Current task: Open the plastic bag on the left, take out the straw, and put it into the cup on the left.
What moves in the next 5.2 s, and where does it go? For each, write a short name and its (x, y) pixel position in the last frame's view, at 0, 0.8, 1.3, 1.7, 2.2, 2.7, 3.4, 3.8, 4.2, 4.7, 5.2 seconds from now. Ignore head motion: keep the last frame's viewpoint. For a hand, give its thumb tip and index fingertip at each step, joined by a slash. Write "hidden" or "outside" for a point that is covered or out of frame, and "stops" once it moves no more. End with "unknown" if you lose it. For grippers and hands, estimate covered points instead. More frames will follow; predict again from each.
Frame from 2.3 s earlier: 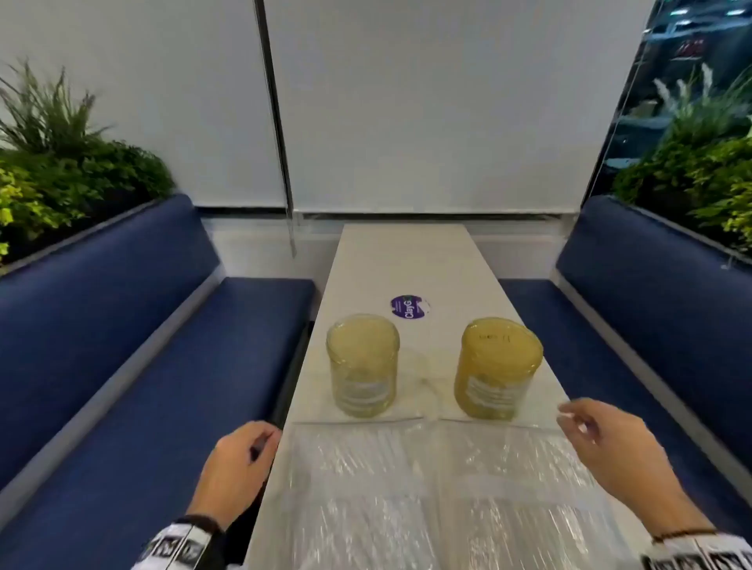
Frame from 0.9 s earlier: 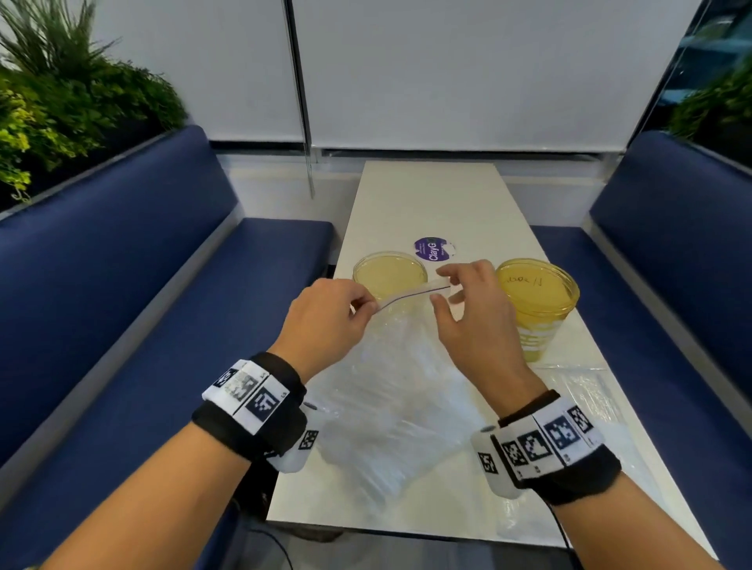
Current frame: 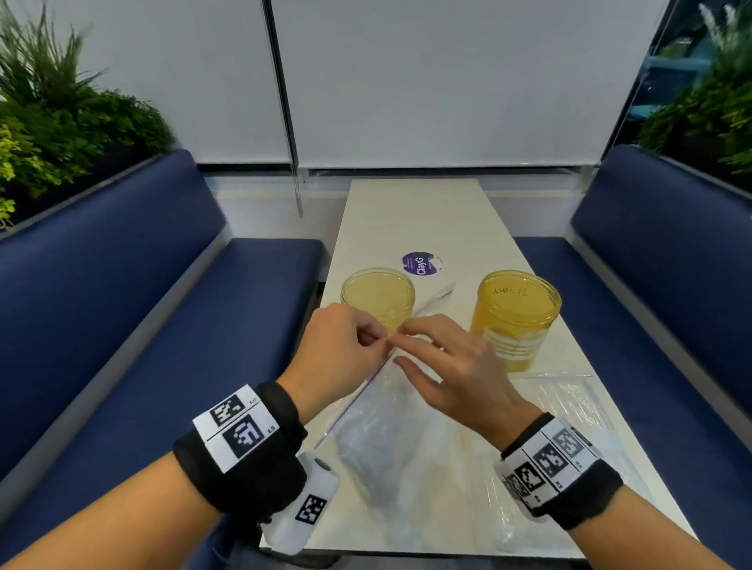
clear plastic zip bag: (388, 423) (390, 399) (388, 397) (394, 381) (412, 387) (413, 396) (426, 400) (411, 413) (394, 406) (359, 389) (337, 379)
bunch of wrapped straws: hidden hidden hidden hidden hidden hidden (404, 317) (392, 303) (401, 275) (391, 188) (369, 279)
left hand: (392, 336)/(396, 344) (373, 336)/(372, 322) (354, 333)/(380, 342) (321, 330)/(338, 328) (363, 350)/(375, 305) (373, 350)/(380, 306) (439, 328)/(423, 292) (406, 321)/(408, 313) (404, 353)/(374, 312) (357, 354)/(326, 310) (341, 338)/(321, 301)
right hand: (404, 349)/(397, 337) (405, 346)/(393, 331) (419, 349)/(423, 359) (451, 321)/(490, 350) (447, 323)/(460, 324) (407, 374)/(405, 365) (386, 299)/(379, 280) (369, 302)/(376, 308) (386, 234)/(383, 276) (394, 129)/(387, 150) (363, 262)/(383, 242)

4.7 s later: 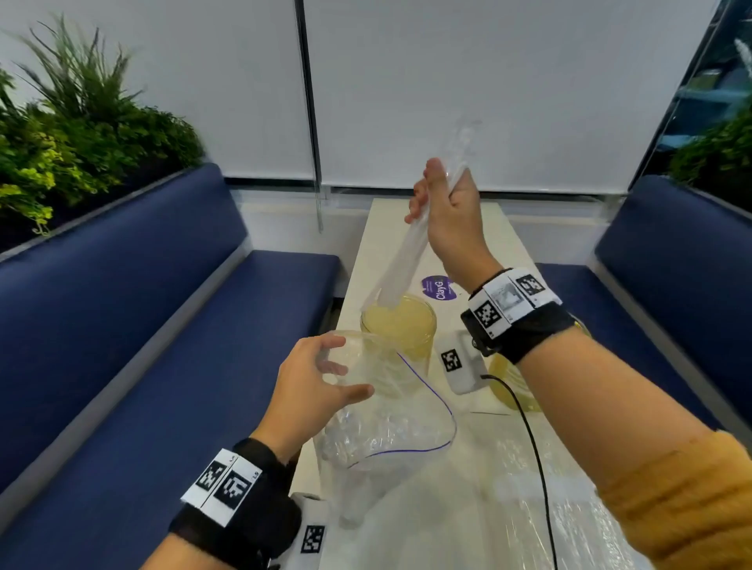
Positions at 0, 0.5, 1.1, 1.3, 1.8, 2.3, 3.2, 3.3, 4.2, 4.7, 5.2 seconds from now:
clear plastic zip bag: (378, 425) (358, 416) (377, 437) (375, 440) (380, 438) (389, 444) (376, 443) (377, 436) (348, 405) (350, 393) (338, 392)
bunch of wrapped straws: (425, 221) (392, 307) (394, 319) (394, 319) (394, 319) (394, 319) hidden hidden hidden hidden hidden
bunch of wrapped straws: hidden hidden hidden hidden hidden (392, 372) (404, 294) (414, 273) (386, 286) (381, 311) (396, 309)
left hand: (378, 387)/(348, 338) (363, 371)/(344, 330) (360, 370)/(370, 326) (347, 366)/(368, 324) (357, 375)/(376, 332) (427, 408)/(398, 339) (406, 383)/(376, 324) (398, 382)/(366, 329) (335, 355)/(332, 310) (338, 346)/(333, 304) (328, 347)/(328, 305)
right hand: (429, 161)/(421, 181) (386, 287)/(406, 268) (362, 364)/(372, 400) (385, 402)/(404, 416) (405, 426)/(417, 403) (400, 362)/(398, 347) (364, 293)/(361, 310) (374, 268)/(370, 298) (383, 274)/(395, 282) (375, 284)/(388, 306) (368, 278)/(374, 273)

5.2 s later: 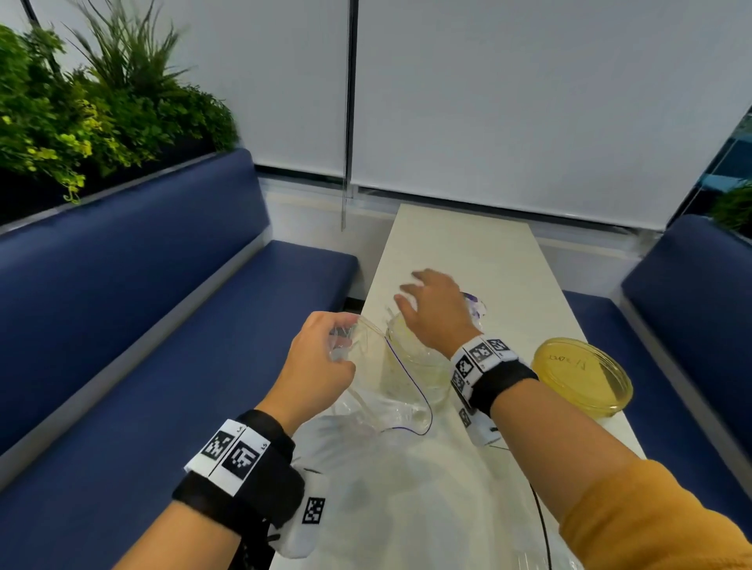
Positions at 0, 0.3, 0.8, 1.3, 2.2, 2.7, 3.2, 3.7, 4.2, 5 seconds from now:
clear plastic zip bag: (362, 414) (371, 414) (377, 432) (391, 446) (394, 459) (375, 447) (348, 427) (361, 422) (378, 420) (373, 455)
bunch of wrapped straws: hidden hidden hidden hidden (387, 336) (441, 272) (442, 305) (421, 331) hidden hidden
left hand: (356, 363)/(362, 318) (363, 361)/(373, 310) (366, 381)/(389, 325) (394, 407)/(397, 344) (391, 341)/(405, 349) (385, 391)/(373, 353) (337, 379)/(339, 339) (356, 366)/(357, 325) (364, 375)/(382, 312) (359, 408)/(385, 337)
right hand: (401, 292)/(406, 286) (433, 299)/(442, 287) (404, 411)/(417, 401) (419, 407)/(420, 401) (350, 337)/(356, 341) (459, 194)/(447, 229) (424, 274)/(427, 275) (432, 293)/(432, 313) (423, 294)/(432, 319) (388, 431)/(401, 415)

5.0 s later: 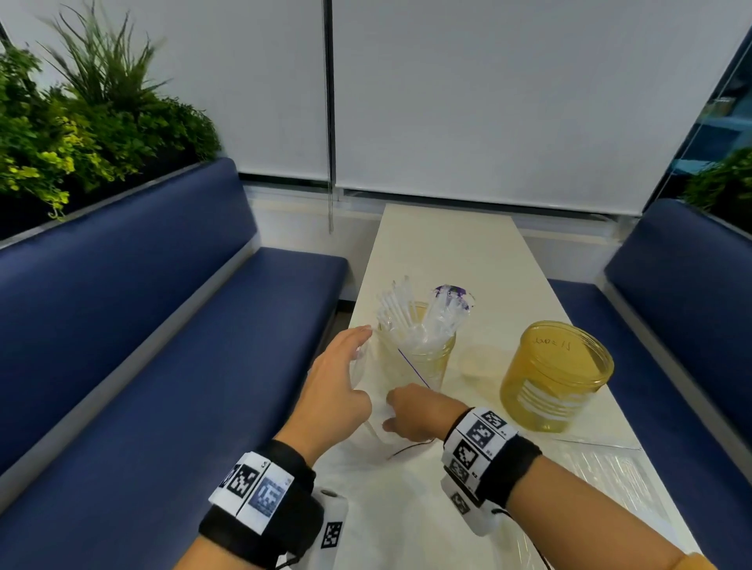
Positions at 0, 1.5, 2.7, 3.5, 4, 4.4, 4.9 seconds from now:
clear plastic zip bag: (370, 441) (385, 441) (341, 417) (358, 408) (355, 434) (366, 445) (367, 431)
bunch of wrapped straws: hidden (384, 317) (417, 322) hidden hidden hidden hidden
bunch of wrapped straws: hidden hidden hidden hidden hidden (373, 377) (373, 339)
left hand: (354, 398)/(375, 328) (393, 370)/(380, 349) (350, 360)/(338, 318) (346, 371)/(358, 306) (349, 381)/(364, 313) (390, 406)/(383, 333) (368, 349)/(362, 365)
right hand: (385, 419)/(397, 405) (363, 287)/(351, 326) (403, 299)/(415, 291) (364, 331)/(385, 355) (379, 413)/(385, 399) (387, 381)/(388, 369) (352, 304)/(370, 309)

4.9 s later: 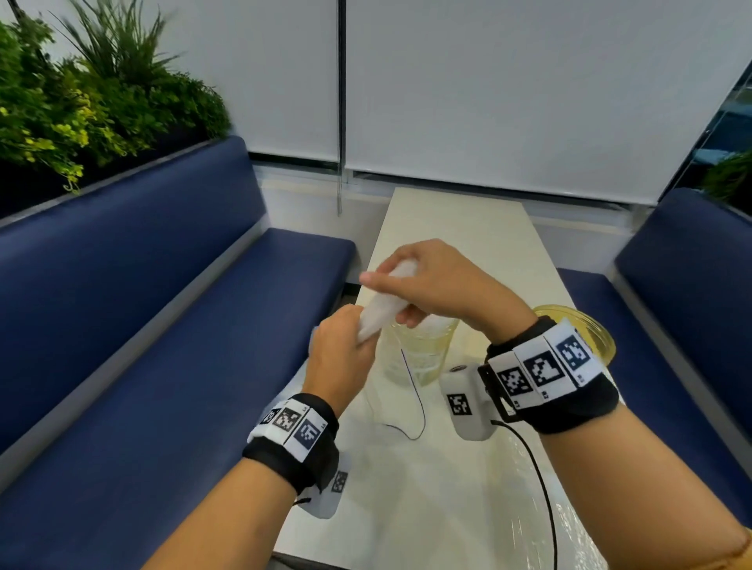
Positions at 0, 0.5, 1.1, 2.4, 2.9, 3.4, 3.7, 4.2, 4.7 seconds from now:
clear plastic zip bag: (370, 400) (367, 398) (342, 388) (371, 378) (367, 405) (326, 394) (361, 376) (397, 382) (390, 388)
bunch of wrapped straws: (378, 311) (399, 252) (428, 278) hidden hidden hidden hidden hidden hidden
bunch of wrapped straws: hidden hidden hidden hidden hidden (366, 346) (371, 285) (354, 281) (378, 286)
left hand: (373, 323)/(367, 337) (376, 335)/(358, 327) (348, 333)/(338, 305) (354, 343)/(368, 284) (360, 362)/(390, 292) (339, 317)/(337, 306) (374, 293)/(365, 318) (378, 287)/(388, 302) (378, 311)/(378, 310)
right hand: (359, 275)/(376, 281) (379, 215)/(372, 243) (411, 256)/(410, 259) (372, 297)/(375, 323) (381, 412)/(384, 399) (421, 359)/(410, 350) (390, 327)/(392, 316) (382, 317)/(374, 297) (355, 280)/(346, 286)

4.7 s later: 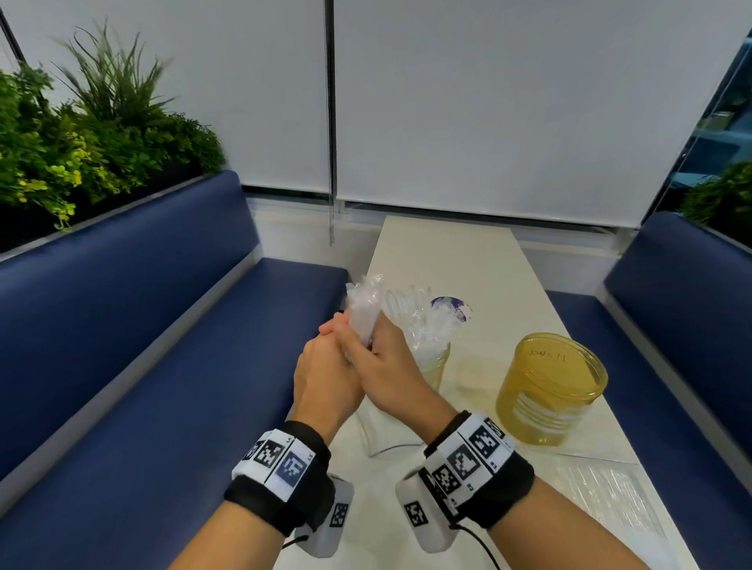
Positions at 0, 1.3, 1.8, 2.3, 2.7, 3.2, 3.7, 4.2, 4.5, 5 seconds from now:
clear plastic zip bag: (378, 429) (358, 413) (360, 410) (350, 416) (350, 418) (341, 413) (360, 413) (357, 425) (372, 433) (365, 437)
bunch of wrapped straws: (363, 323) (396, 312) hidden hidden hidden hidden hidden hidden hidden hidden
left hand: (365, 347)/(365, 347) (363, 361)/(353, 324) (362, 358)/(352, 322) (353, 364)/(346, 329) (351, 361)/(344, 330) (348, 352)/(345, 327) (365, 352)/(359, 328) (360, 362)/(353, 339) (374, 368)/(370, 344) (366, 374)/(361, 349)
right hand: (339, 319)/(331, 324) (391, 258)/(401, 233) (366, 306)/(361, 291) (383, 316)/(404, 305) (397, 286)/(414, 305) (384, 290)/(395, 285) (401, 307)/(419, 292) (384, 313)/(381, 295) (403, 306)/(412, 288) (374, 309)/(378, 288)

